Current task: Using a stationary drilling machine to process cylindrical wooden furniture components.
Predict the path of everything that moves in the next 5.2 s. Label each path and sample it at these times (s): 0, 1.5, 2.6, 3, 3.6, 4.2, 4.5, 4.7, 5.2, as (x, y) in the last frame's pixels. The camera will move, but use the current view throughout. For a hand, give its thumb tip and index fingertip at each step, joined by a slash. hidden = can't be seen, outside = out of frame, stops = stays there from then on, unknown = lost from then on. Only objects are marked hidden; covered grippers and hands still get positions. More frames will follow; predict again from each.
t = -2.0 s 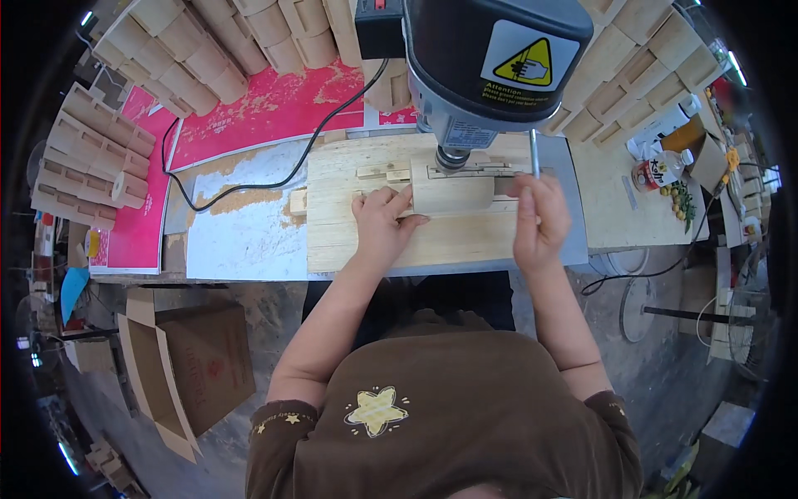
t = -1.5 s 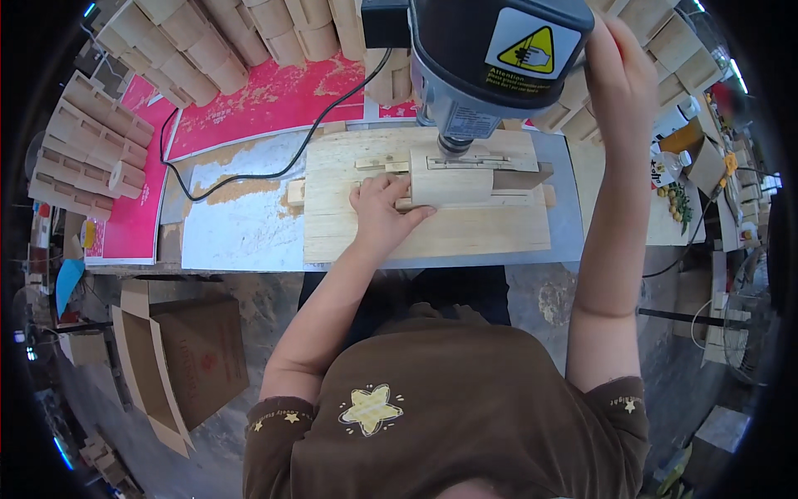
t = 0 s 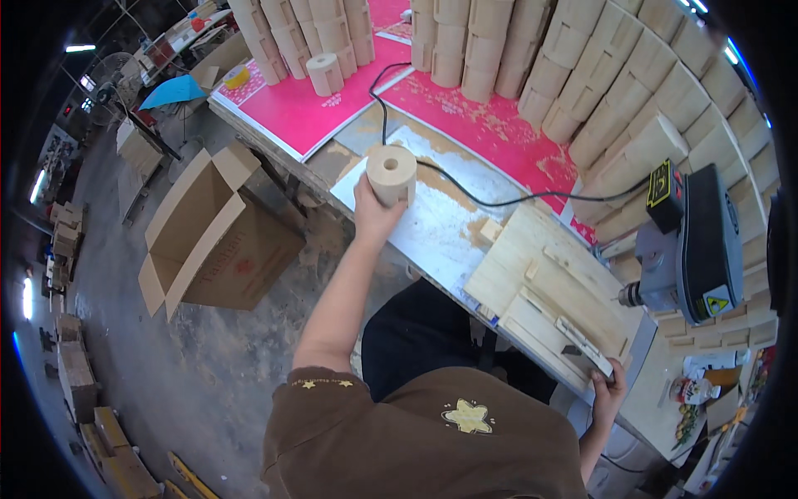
grooved wooden cylinder: (391, 175) (312, 47) stops
grooved wooden cylinder: (658, 140) (658, 140) (662, 141) (603, 120) (542, 297) (565, 317) (582, 328) (595, 321) (579, 294)
wooden drilling jig with guide arm: (571, 346) (564, 353) (578, 351) (577, 354) (593, 336) (597, 339) (602, 346) (612, 342) (615, 318)
left hand: (404, 201)/(369, 169) (518, 73)/(509, 45) (655, 158)/(637, 118) (596, 101)/(579, 80) (555, 292)/(550, 271) (592, 261)/(580, 267) (559, 272)/(559, 262) (555, 332)/(559, 304) (535, 302)/(549, 277)
right hand: (595, 374)/(603, 363) (579, 385)/(589, 373) (579, 371)/(589, 359) (582, 375)/(590, 361) (606, 352)/(612, 338) (602, 352)/(609, 337) (603, 358)/(614, 346) (611, 354)/(625, 343) (614, 330)/(626, 315)

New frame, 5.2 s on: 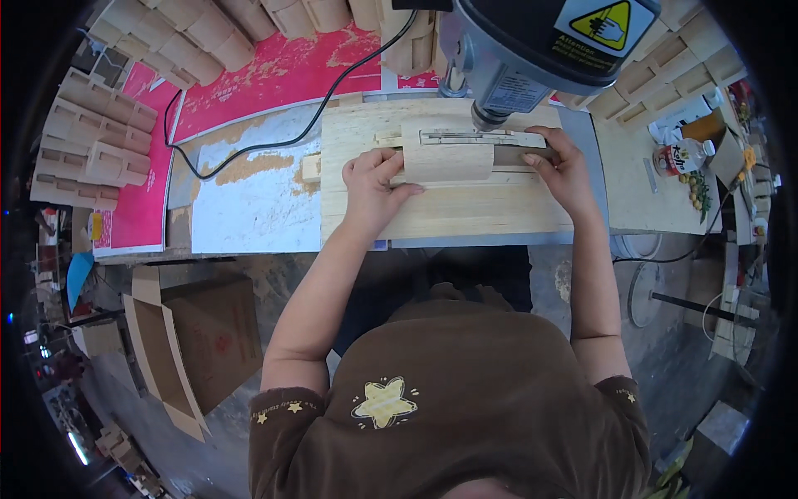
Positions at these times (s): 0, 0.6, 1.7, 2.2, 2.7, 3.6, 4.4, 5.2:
grooved wooden cylinder: (448, 151) (446, 154) (477, 149) (476, 149) (477, 151) (357, 171) (437, 191) (465, 149)
wooden drilling jig with guide arm: (505, 148) (521, 155) (545, 156) (538, 156) (538, 156) (504, 165) (502, 184) (514, 149)
drill press feed lever with red knob: hidden (635, 45) outside (582, 126) (621, 92) hidden hidden hidden
left hand: (415, 192)/(407, 158) (411, 195)/(405, 167) (440, 191)/(438, 158) (441, 188)/(437, 158) (447, 191)/(439, 159) (344, 200)/(333, 192) (404, 178)/(397, 201) (436, 206)/(419, 161)
right hand: (526, 156)/(529, 130) (617, 10)/(605, 7) outside (575, 155)/(566, 148) (631, 78)/(622, 74) (533, 172)/(539, 149) (529, 188)/(532, 163) (521, 156)/(523, 132)

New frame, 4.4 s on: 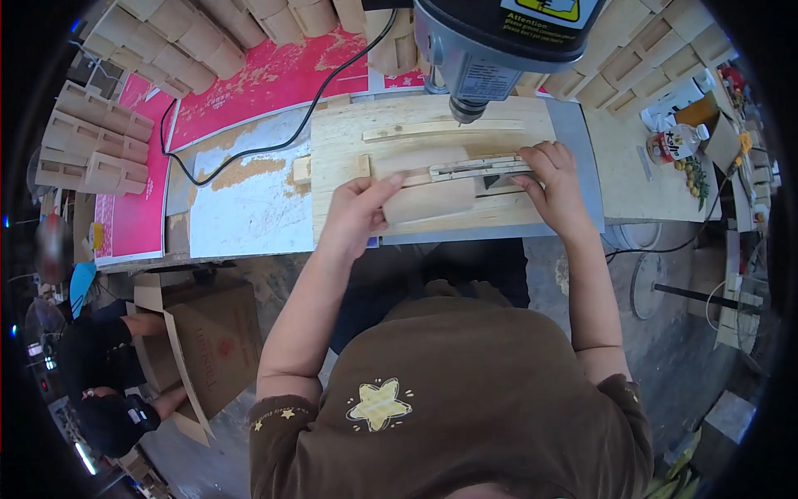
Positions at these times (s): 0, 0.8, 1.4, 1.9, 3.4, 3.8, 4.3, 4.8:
grooved wooden cylinder: (426, 185) (454, 142) (436, 149) (436, 150) (466, 147) (469, 147) (430, 162) (217, 206)
wooden drilling jig with guide arm: (491, 176) (502, 140) (503, 136) (503, 136) (503, 136) (503, 136) (501, 166) (474, 208)
drill press feed lever with red knob: hidden hidden (637, 19) (569, 113) (552, 115) (608, 16) hidden hidden
left hand: (393, 173)/(388, 196) (428, 201)/(408, 156) (402, 193)/(395, 159) (401, 192)/(395, 159) (429, 186)/(427, 151) (450, 184)/(437, 150) (402, 193)/(388, 165) (221, 215)/(204, 206)
right hand: (520, 179)/(522, 154) (512, 148)/(513, 124) outside (560, 150)/(556, 123) (538, 143)/(536, 133) outside (537, 173)/(536, 152) (539, 205)/(537, 185)

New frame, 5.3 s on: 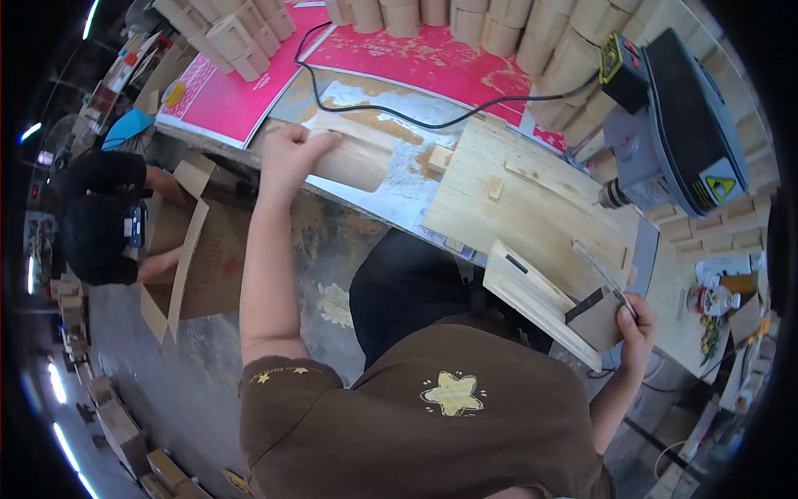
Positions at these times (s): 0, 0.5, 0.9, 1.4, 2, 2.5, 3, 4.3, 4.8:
grooved wooden cylinder: (352, 152) (505, 216) (542, 237) (565, 239) (557, 207) (549, 202) (564, 207) (580, 222) (584, 226)
wooden drilling jig with guide arm: (576, 308) (587, 275) (598, 282) (599, 260) (610, 234) stops
drill press feed lever with red knob: hidden hidden hidden hidden (683, 218) (702, 209) (659, 230) (654, 233) (731, 186)
left hand: (335, 135)/(326, 140) (472, 176)/(464, 185) (516, 205)/(495, 218) (527, 254)/(524, 216) (509, 225)/(516, 193) (505, 222)/(512, 191) (520, 229)/(529, 198) (533, 234)/(540, 206) (544, 239)/(546, 204)
right hand: (616, 311)/(619, 298) (604, 300)/(614, 281) (609, 302)/(617, 285) (602, 265)/(613, 250) (671, 221)/(687, 205) (715, 204)/(714, 204) (638, 252)/(639, 240) (630, 249)/(634, 238) (724, 143)/(716, 146)

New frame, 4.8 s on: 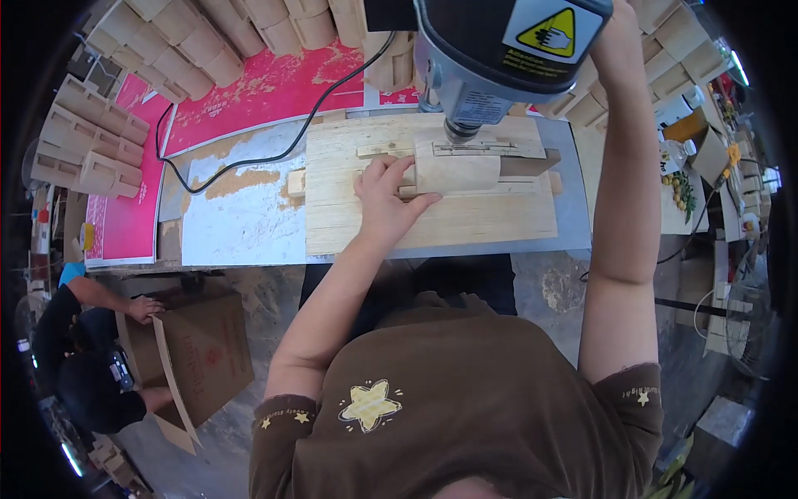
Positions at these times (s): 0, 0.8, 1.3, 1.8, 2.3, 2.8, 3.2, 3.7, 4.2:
grooved wooden cylinder: (458, 167) (229, 215) (199, 222) (107, 186) (72, 170) stops
wooden drilling jig with guide arm: (516, 165) (477, 216) (475, 217) (491, 226) (485, 236) (467, 238) (458, 232) (461, 233) (464, 242)
drill press feed lever with red knob: (605, 25) hidden hidden hidden hidden hidden (593, 8) stops
left hand: (432, 200)/(413, 166) (226, 230)/(210, 213) (223, 233)/(186, 229) (130, 194)/(106, 202) (84, 166)/(71, 189) (101, 126)/(77, 148) outside unknown
right hand: outside (519, 224)/(519, 207) (523, 222)/(526, 207) (535, 235)/(536, 218) (536, 251)/(537, 232) (521, 255)/(525, 236) (508, 249)/(513, 232) (508, 253)/(515, 235) (511, 262)/(513, 245)

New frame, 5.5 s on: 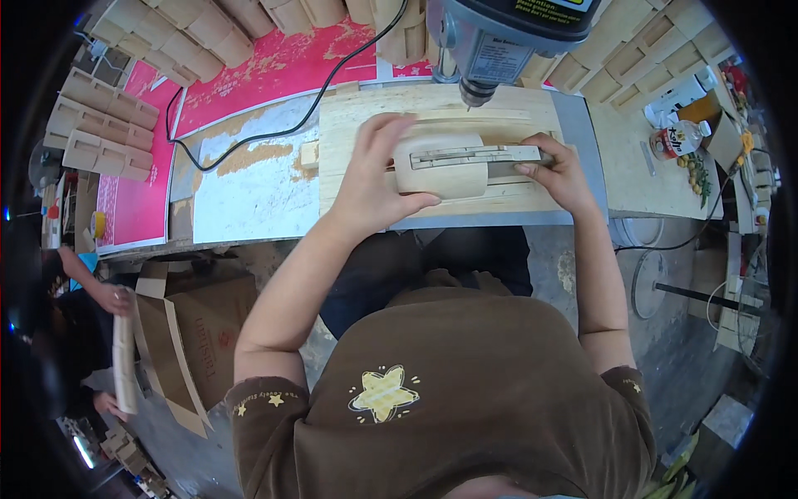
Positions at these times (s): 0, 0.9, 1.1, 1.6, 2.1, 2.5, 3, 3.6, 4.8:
grooved wooden cylinder: (440, 167) (444, 130) (446, 132) (437, 130) (444, 131) (472, 134) (470, 129) (473, 130) (380, 174)
wooden drilling jig with guide arm: (500, 165) (497, 123) (504, 123) (504, 123) (504, 123) (544, 131) (536, 122) (536, 122) (497, 169)
drill press feed lever with red knob: hidden hidden outside (585, 70) (561, 106) outside (577, 78) (601, 70) hidden
left hand: (428, 201)/(416, 131) (411, 177)/(404, 140) (406, 178)/(400, 144) (404, 175)/(399, 141) (411, 173)/(408, 139) (434, 173)/(431, 138) (433, 169)/(432, 132) (439, 172)/(433, 137) (349, 166)/(347, 179)
right hand: (518, 172)/(518, 151) (546, 124)/(548, 98) outside (602, 88)/(592, 86) (548, 135)/(546, 124) outside (583, 102)/(578, 106) (606, 70)/(600, 64) (530, 167)/(531, 142)

